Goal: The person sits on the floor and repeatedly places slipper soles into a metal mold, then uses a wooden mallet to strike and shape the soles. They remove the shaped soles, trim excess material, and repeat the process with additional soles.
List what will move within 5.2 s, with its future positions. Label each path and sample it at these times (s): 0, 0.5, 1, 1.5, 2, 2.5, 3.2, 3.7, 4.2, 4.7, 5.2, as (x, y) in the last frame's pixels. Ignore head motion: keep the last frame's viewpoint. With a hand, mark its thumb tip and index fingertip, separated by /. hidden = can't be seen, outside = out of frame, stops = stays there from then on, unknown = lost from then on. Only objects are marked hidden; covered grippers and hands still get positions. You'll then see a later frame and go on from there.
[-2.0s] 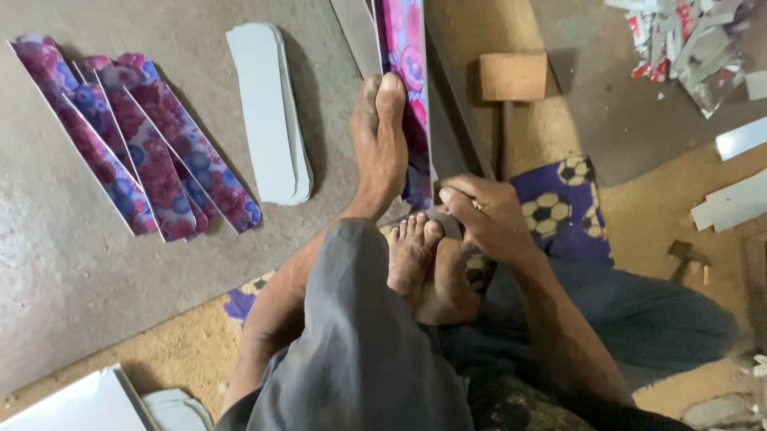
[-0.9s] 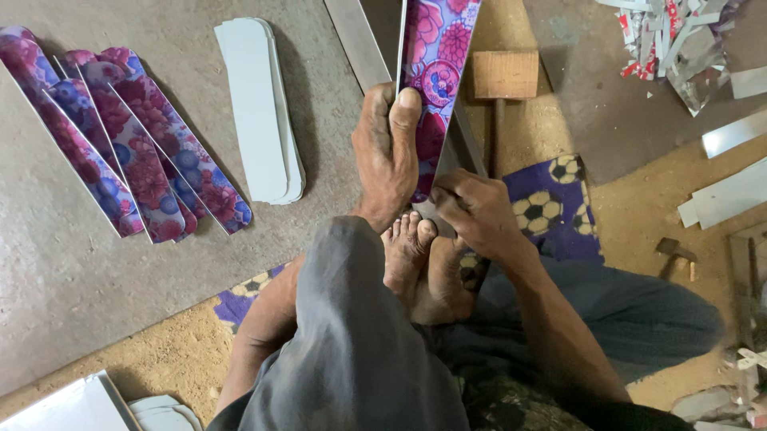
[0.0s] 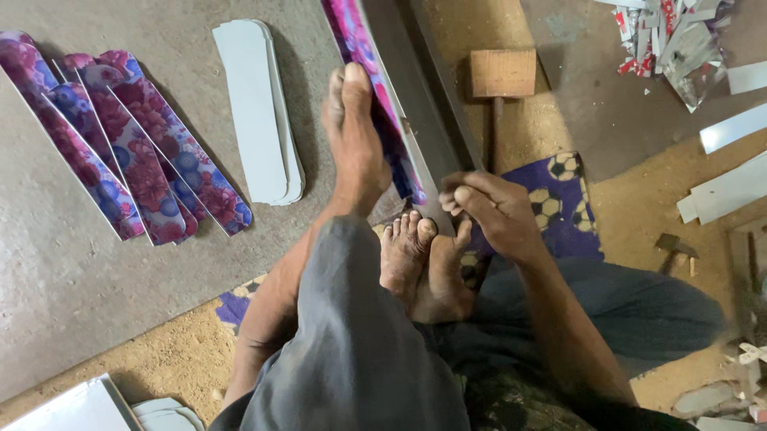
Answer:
floral printed metal strip: (381, 102) (390, 104) (389, 107) (404, 97) (367, 63) (351, 94) (368, 83) (373, 85) (360, 94) (360, 91) (376, 98)
thin metal offcut: hidden hidden hidden hidden hidden hidden hidden hidden hidden (483, 207) (445, 204)
left hand: (358, 74)/(375, 90) (372, 81)/(385, 98) (369, 86)/(382, 97) (381, 102)/(392, 105) (369, 123)/(403, 134) (357, 121)/(386, 137) (361, 94)/(382, 109) (377, 107)/(385, 107) (363, 111)/(366, 118) (366, 101)/(368, 90) (374, 97)/(381, 105)
right hand: (455, 192)/(443, 189) (440, 207)/(428, 202) (436, 208)/(432, 203) (448, 193)/(445, 206) (435, 205)/(415, 185) (433, 224)/(417, 202) (475, 215)/(462, 208) (604, 42)/(612, 29) outside (492, 174)/(486, 158) (454, 214)/(442, 204)

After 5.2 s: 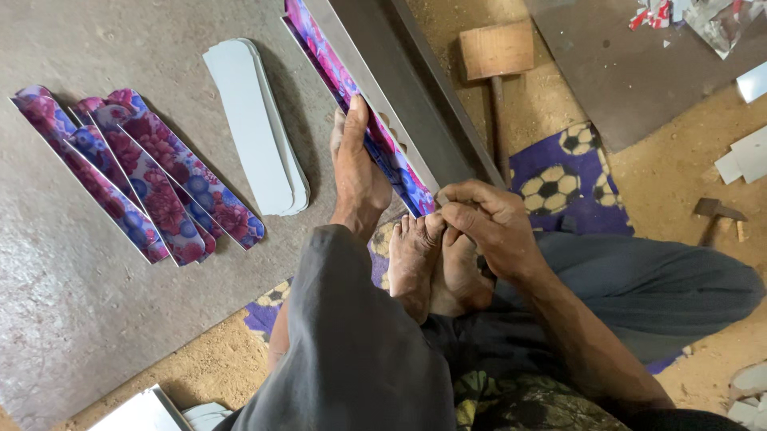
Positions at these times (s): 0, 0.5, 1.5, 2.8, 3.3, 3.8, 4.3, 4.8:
floral printed metal strip: (357, 102) (368, 106) (372, 110) (372, 106) (374, 102) (345, 98) (360, 100) (385, 121)
left hand: (355, 101)/(365, 107) (359, 104)/(368, 96) (362, 110)/(366, 98) (363, 121)/(358, 107) (365, 126)/(371, 120) (333, 103)/(344, 87) (350, 106)/(364, 92) (374, 142)/(380, 136)
right hand: (452, 208)/(440, 199) (451, 207)/(442, 197) (452, 202)/(441, 195) (446, 195)/(439, 191) (442, 197)/(441, 193) (495, 174)/(485, 171) (485, 187)/(483, 195) (482, 177)/(470, 171)

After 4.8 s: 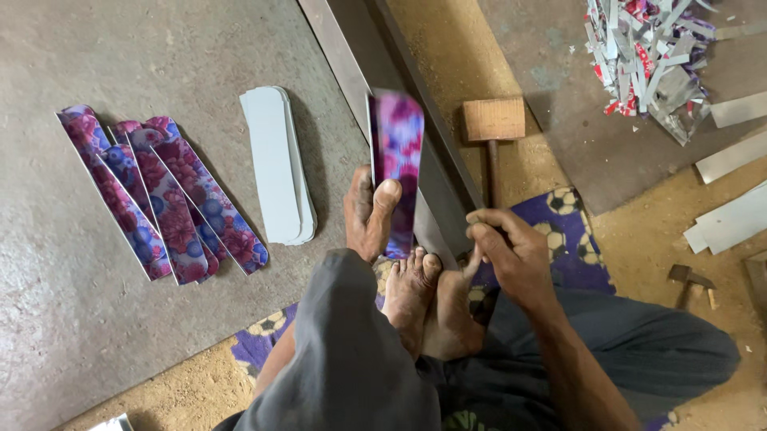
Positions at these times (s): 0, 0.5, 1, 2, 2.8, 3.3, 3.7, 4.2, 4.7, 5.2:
floral printed metal strip: (399, 168) (406, 214) (415, 217) (425, 216) (416, 211) (417, 211) (416, 210) (419, 207) (424, 202) (439, 206)
thin metal offcut: hidden hidden hidden hidden (445, 221) (444, 221) hidden hidden hidden (578, 153)
left hand: (389, 184)/(392, 180) (391, 208)/(396, 211) (399, 211)/(403, 209) (407, 213)/(406, 209) (398, 210)/(398, 208) (398, 211)/(398, 208) (398, 209)/(397, 206) (400, 206)/(401, 202) (399, 202)/(401, 199) (435, 205)/(430, 198)
right hand: (480, 224)/(470, 218) (436, 221)/(428, 217) (443, 221)/(435, 217) (449, 221)/(441, 225) (449, 224)/(443, 211) (451, 222)/(445, 211) (445, 220)/(442, 208) (443, 216)/(443, 210) (428, 222)/(425, 231) (557, 165)/(568, 150)

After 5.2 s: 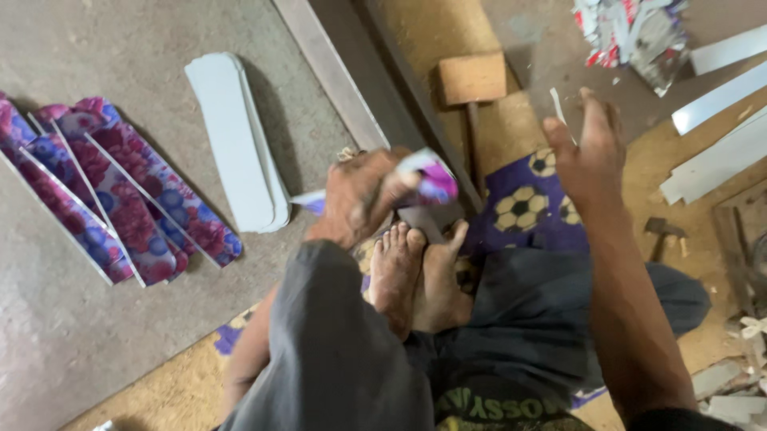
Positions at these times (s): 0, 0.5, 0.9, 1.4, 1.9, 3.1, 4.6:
floral printed metal strip: (422, 180) (379, 105) (389, 87) (398, 89) (336, 71) (138, 186) (173, 159)
white rounded metal strip: (232, 142) (232, 142) (232, 142) (232, 142) (232, 142) (232, 142) (310, 88)
left hand: (417, 179)/(411, 171) (464, 168)/(465, 116) (422, 101)/(350, 43) (429, 121)/(367, 57) (376, 106)/(320, 76) (136, 188)/(116, 165) (330, 145)/(293, 109)
right hand: (543, 125)/(554, 108) (465, 195)/(458, 193) (422, 182)/(431, 168) (412, 187)/(422, 168) (381, 148)/(383, 110) (392, 204)/(389, 181) (380, 205)/(382, 189)

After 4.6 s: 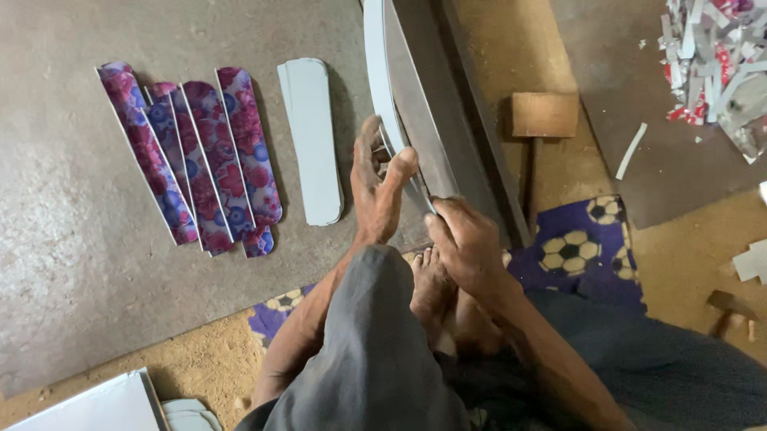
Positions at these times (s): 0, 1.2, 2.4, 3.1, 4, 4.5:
white rounded metal strip: (386, 102) (430, 118) (355, 113) (397, 112) (399, 120) (397, 120)
wooden mallet: (544, 117) (544, 117) (551, 111) (503, 151) (709, 251) (500, 143)
left hand: (398, 157)/(368, 119) (428, 131)/(456, 126) (409, 173)/(394, 156) (431, 174)/(421, 161) stops
right hand: (431, 221)/(436, 207) (487, 215)/(481, 213) (540, 192)/(543, 191) (519, 241)/(516, 252) (569, 263)/(559, 260) (540, 252)/(535, 257)

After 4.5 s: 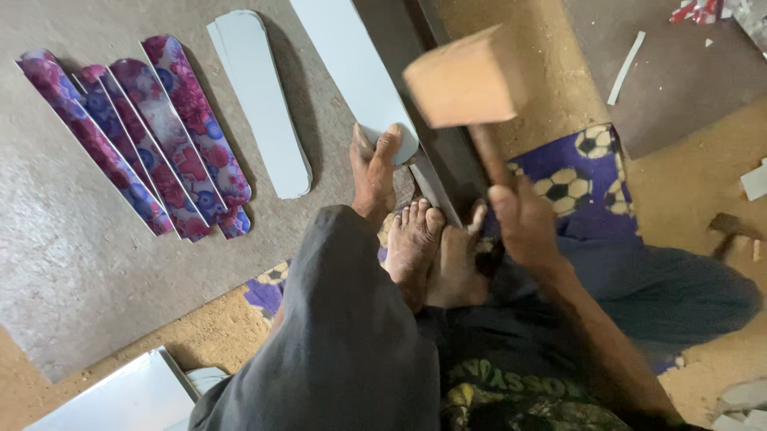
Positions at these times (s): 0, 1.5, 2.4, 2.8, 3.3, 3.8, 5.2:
white rounded metal strip: (356, 66) (396, 131) (407, 139) stops
wooden mallet: (465, 81) (495, 137) (512, 52) (438, 59) (633, 34) (696, 37) (453, 39)
left hand: (394, 128)/(385, 115) (431, 199)/(433, 194) (375, 76)/(380, 69) (376, 78)/(370, 62) (374, 78)/(372, 64) (376, 78)/(366, 63) (376, 77)/(377, 68)
right hand: (518, 199)/(515, 203) (521, 225)/(523, 229) (520, 151)/(498, 173) (489, 144)/(477, 170) (573, 159)/(541, 167) (578, 172)/(557, 167) (500, 135)/(490, 163)

